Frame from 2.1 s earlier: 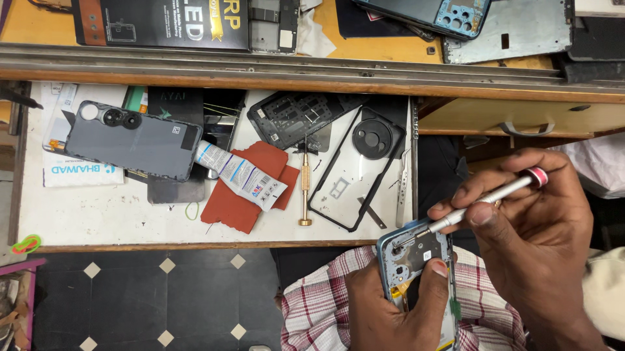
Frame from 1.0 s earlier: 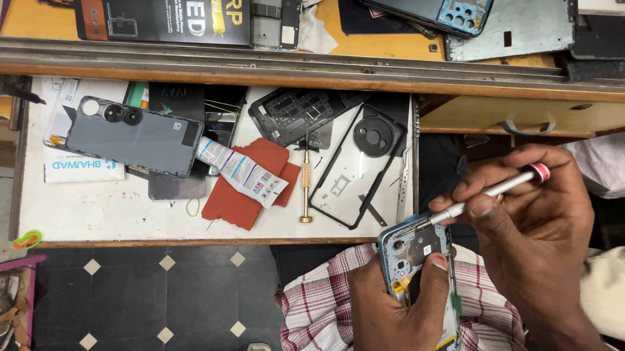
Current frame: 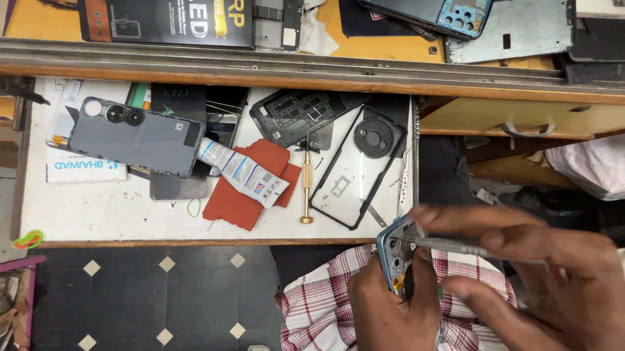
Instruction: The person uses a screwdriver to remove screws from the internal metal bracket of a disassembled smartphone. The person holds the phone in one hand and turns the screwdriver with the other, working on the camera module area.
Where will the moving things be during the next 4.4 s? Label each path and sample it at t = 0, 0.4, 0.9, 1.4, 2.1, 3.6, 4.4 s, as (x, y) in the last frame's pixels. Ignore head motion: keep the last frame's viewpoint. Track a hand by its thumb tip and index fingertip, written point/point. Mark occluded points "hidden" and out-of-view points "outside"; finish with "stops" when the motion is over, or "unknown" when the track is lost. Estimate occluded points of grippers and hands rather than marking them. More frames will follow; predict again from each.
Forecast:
opened blue smartphone: (412, 278) (406, 280) (404, 283) (400, 283) (352, 291) (368, 282) (371, 282)
silver screwdriver with red cap: (483, 251) (470, 244) (460, 244) (451, 243) (381, 194) (417, 240) (413, 237)
left hand: (420, 254)/(422, 260) (415, 258)/(417, 261) (413, 263)/(415, 265) (410, 262)/(412, 258) (358, 261)/(367, 257) (380, 254)/(380, 240) (384, 256)/(383, 243)
right hand: (460, 288)/(481, 248) (464, 264)/(490, 223) (444, 270)/(478, 217) (430, 260)/(450, 269) (380, 198)/(391, 192) (421, 240)/(431, 223) (417, 237)/(424, 219)

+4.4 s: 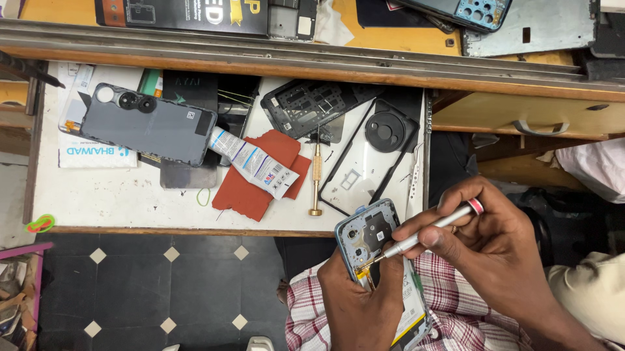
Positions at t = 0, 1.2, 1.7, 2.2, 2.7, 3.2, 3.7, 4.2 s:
silver screwdriver with red cap: (428, 231) (427, 226) (429, 228) (430, 229) (436, 255) (438, 264) (440, 278) (449, 263)
right hand: (432, 232)/(440, 213) (432, 221)/(433, 205) (432, 223)/(436, 207) (433, 225)/(442, 208) (437, 265)/(461, 246) (421, 300)/(431, 253) (429, 282)/(444, 254) (432, 313)/(457, 249)

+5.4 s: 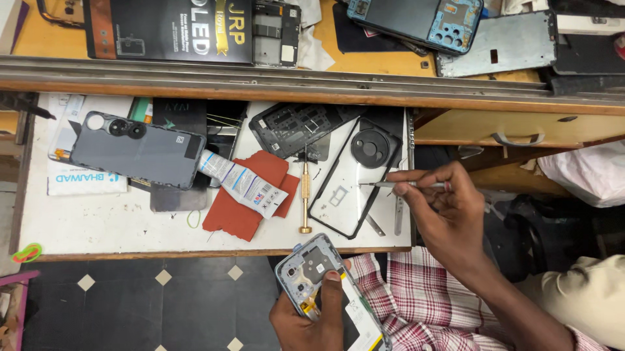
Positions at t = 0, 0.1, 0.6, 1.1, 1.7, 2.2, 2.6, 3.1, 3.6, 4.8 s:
opened blue smartphone: (334, 302) (339, 303) (341, 298) (356, 294) (378, 293) (385, 293) (387, 292) (387, 290) (389, 289) (383, 287)
silver screwdriver with red cap: (408, 184) (401, 185) (377, 186) (438, 216) (423, 239) (427, 236) (431, 235) (431, 232) (433, 230) (449, 265)
left hand: (333, 274)/(331, 262) (337, 277)/(335, 260) (342, 275)/(344, 265) (363, 272)/(362, 256) (393, 280)/(388, 259) (401, 281)/(394, 262) (403, 281)/(401, 262) (404, 277)/(399, 257) (405, 277)/(400, 257) (395, 271)/(389, 258)
right hand: (406, 187)/(425, 188) (398, 185)/(416, 184) (376, 190)/(388, 188) (436, 216)/(449, 208) (434, 233)/(435, 222) (439, 229)/(439, 215) (442, 225)/(445, 210) (441, 224)/(446, 208) (442, 224)/(447, 206) (428, 279)/(453, 240)

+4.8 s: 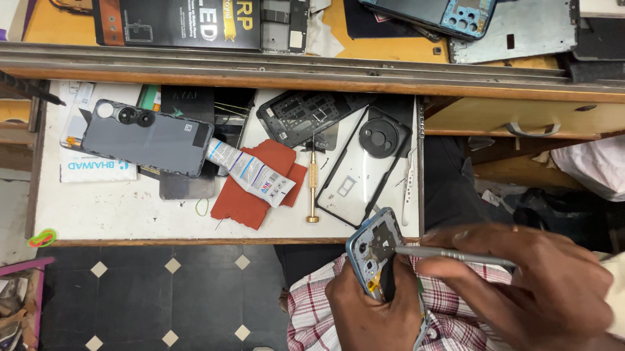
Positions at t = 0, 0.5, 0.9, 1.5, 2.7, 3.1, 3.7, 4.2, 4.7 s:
opened blue smartphone: (389, 277) (395, 279) (396, 280) (391, 290) (361, 289) (392, 280) (397, 281) (396, 280) (389, 277)
silver screwdriver with red cap: (457, 255) (453, 248) (441, 257) (434, 254) (410, 199) (425, 228) (424, 227) (426, 224) (444, 245)
left hand: (401, 261)/(395, 248) (409, 262)/(406, 249) (414, 262)/(409, 248) (400, 271)/(398, 260) (369, 266)/(370, 251) (405, 262)/(406, 246) (410, 263)/(412, 248) (411, 261)/(413, 248) (401, 256)/(399, 249)
right hand: (435, 269)/(463, 230) (418, 278)/(453, 232) (434, 273)/(447, 268) (415, 264)/(445, 246) (411, 197)/(424, 192) (430, 225)/(441, 214) (433, 223)/(441, 210) (435, 222)/(442, 207) (443, 250)/(473, 231)

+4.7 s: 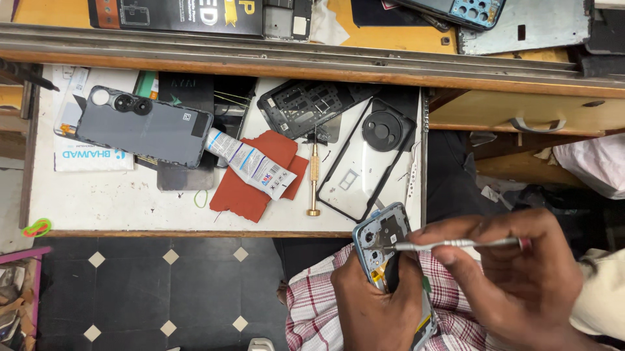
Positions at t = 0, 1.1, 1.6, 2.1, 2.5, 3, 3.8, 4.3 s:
opened blue smartphone: (395, 275) (395, 279) (397, 282) (411, 290) (405, 287) (396, 288) (386, 287) (378, 288)
silver screwdriver with red cap: (454, 244) (447, 246) (445, 253) (451, 260) (499, 238) (525, 206) (503, 214) (484, 196)
left hand: (408, 254)/(405, 247) (414, 259)/(408, 246) (408, 266)/(407, 251) (421, 282)/(417, 273) (424, 276)/(426, 256) (417, 282)/(420, 260) (407, 281)/(407, 259) (396, 281)/(396, 261)
right hand: (452, 249)/(485, 231) (416, 271)/(444, 226) (430, 284)/(453, 251) (441, 281)/(457, 256) (487, 234)/(529, 221) (526, 197)/(567, 183) (501, 205)/(536, 187) (487, 183)/(505, 177)

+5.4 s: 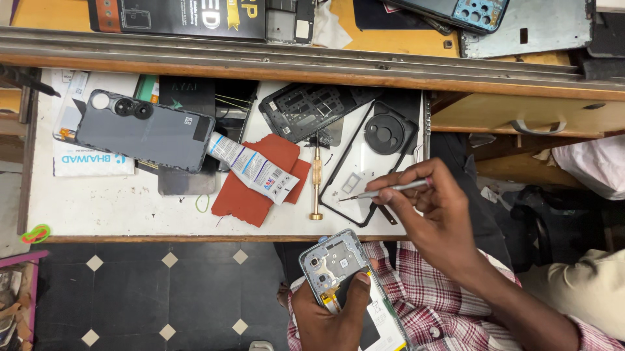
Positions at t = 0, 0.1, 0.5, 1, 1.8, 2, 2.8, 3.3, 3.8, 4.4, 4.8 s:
opened blue smartphone: (354, 295) (354, 293) (368, 279) (390, 286) (387, 285) (383, 283) (375, 283) stops
silver screwdriver with red cap: (389, 190) (398, 189) (443, 196) (432, 202) (435, 205) (443, 213) (468, 223) (480, 220) stops
left hand: (365, 279)/(363, 263) (363, 273)/(362, 258) (376, 254)/(375, 238) (406, 263)/(405, 246) (385, 246)/(398, 254) (375, 243)/(390, 262) (358, 236)/(385, 260) (355, 237)/(384, 253) (357, 238)/(387, 260) (356, 239)/(384, 256) (355, 242)/(382, 259)
right hand: (390, 191)/(401, 183) (399, 189)/(408, 179) (440, 195)/(455, 182) (437, 199)/(451, 184) (440, 204)/(458, 189) (443, 214)/(466, 201) (465, 223)/(490, 205) (482, 218)/(505, 201) (484, 214)/(508, 195) (480, 219)/(506, 198) (479, 218)/(507, 199)

